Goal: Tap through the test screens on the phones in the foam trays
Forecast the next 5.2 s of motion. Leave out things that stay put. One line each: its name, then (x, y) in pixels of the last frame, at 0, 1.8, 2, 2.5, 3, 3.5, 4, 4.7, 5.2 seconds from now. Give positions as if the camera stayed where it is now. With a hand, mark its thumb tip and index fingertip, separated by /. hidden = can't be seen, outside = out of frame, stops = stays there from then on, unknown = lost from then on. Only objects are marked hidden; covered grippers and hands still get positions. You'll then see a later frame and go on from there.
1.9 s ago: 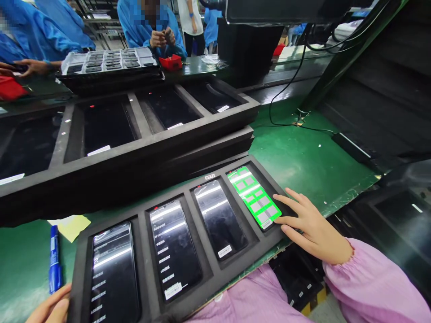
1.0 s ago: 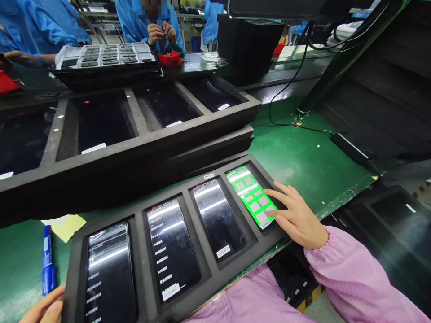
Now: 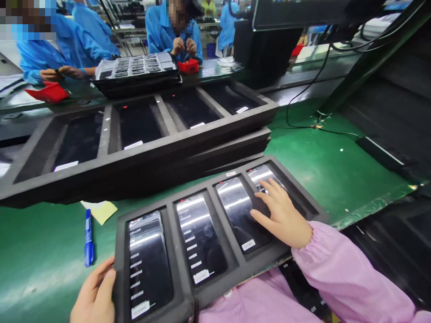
right hand: (254, 209)/(255, 197) (279, 202)/(270, 180) (273, 197)/(267, 184) (282, 177)/(279, 183) (249, 213)/(252, 204) (246, 202)/(249, 203) (246, 204)/(248, 204) (248, 206)/(246, 208) (250, 205)/(245, 207)

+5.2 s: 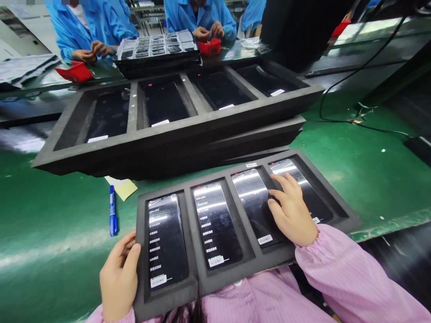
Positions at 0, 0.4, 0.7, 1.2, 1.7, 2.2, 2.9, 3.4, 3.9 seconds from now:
black smartphone with dark screen: (258, 207) (263, 207) (266, 239) (56, 230) (79, 217) (80, 221) stops
left hand: (138, 244)/(137, 234) (139, 242)/(138, 234) (132, 302)/(141, 252) (22, 237)/(44, 245) (68, 231)/(60, 228) (140, 246)/(136, 229) (140, 257)/(132, 235) (142, 259)/(136, 235) (143, 257)/(137, 234)
right hand: (271, 198)/(264, 199) (262, 202)/(259, 191) (254, 227)/(245, 210) unknown

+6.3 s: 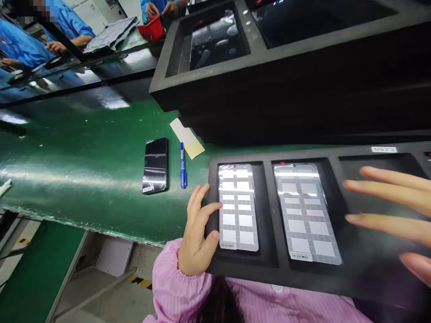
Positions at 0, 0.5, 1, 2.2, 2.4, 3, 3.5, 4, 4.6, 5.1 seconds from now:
left hand: (219, 229)/(222, 206) (213, 221)/(213, 197) (213, 220)/(215, 197) (211, 218)/(214, 197) stops

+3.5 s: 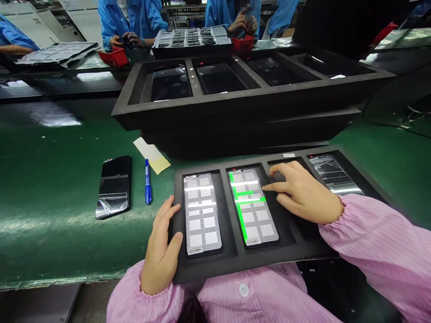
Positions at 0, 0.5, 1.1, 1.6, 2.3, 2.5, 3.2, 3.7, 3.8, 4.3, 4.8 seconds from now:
right hand: (280, 188)/(263, 190) (260, 186)/(242, 184) (245, 180)/(231, 175) (263, 172)/(249, 173) (275, 204)/(259, 200) (279, 214)/(262, 210) (295, 240)/(271, 237) (296, 243)/(273, 242) (289, 246)/(264, 244) (281, 246)/(258, 244) (299, 237)/(281, 241)

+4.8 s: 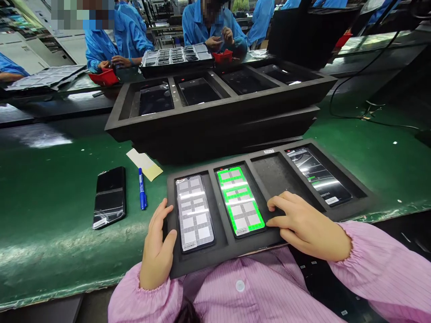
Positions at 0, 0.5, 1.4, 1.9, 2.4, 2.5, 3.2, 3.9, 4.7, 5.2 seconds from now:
black four-slot foam tray: (264, 195) (264, 195) (264, 195) (264, 195) (264, 195) (264, 195) (264, 195) (292, 188) stops
left hand: (171, 227)/(172, 209) (171, 227)/(172, 209) (171, 227)/(172, 209) (171, 227)/(173, 209) (171, 227)/(173, 209) (171, 227)/(173, 209) (171, 226)/(172, 208) (213, 230)/(202, 208) (211, 235)/(203, 211) (212, 234)/(201, 212)
right hand: (281, 222)/(267, 229) (249, 188)/(231, 179) (270, 229)/(248, 231) (250, 215)/(230, 211) (268, 203)/(253, 205) (263, 210)/(246, 211) (287, 212)/(266, 213) (294, 211)/(273, 204) (296, 205)/(277, 202) (299, 211)/(278, 208)

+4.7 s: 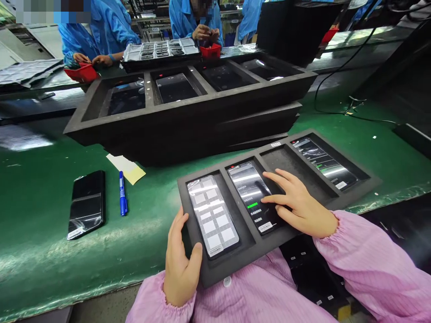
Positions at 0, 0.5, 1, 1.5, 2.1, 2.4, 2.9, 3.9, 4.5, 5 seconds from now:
black smartphone with lit screen and red tab: (256, 196) (256, 196) (256, 196) (256, 196) (256, 196) (257, 196) (294, 169) (288, 181) stops
black four-slot foam tray: (275, 188) (275, 186) (276, 187) (275, 188) (275, 190) (274, 191) (274, 191) (268, 191) stops
right hand: (279, 204)/(262, 202) (282, 210)/(262, 208) (271, 204)/(259, 186) (257, 187)/(255, 190) (263, 184)/(262, 197) (268, 183)/(262, 193) (302, 160)/(298, 167) (219, 201)/(208, 192) (208, 208)/(194, 206) (228, 241)/(204, 246)

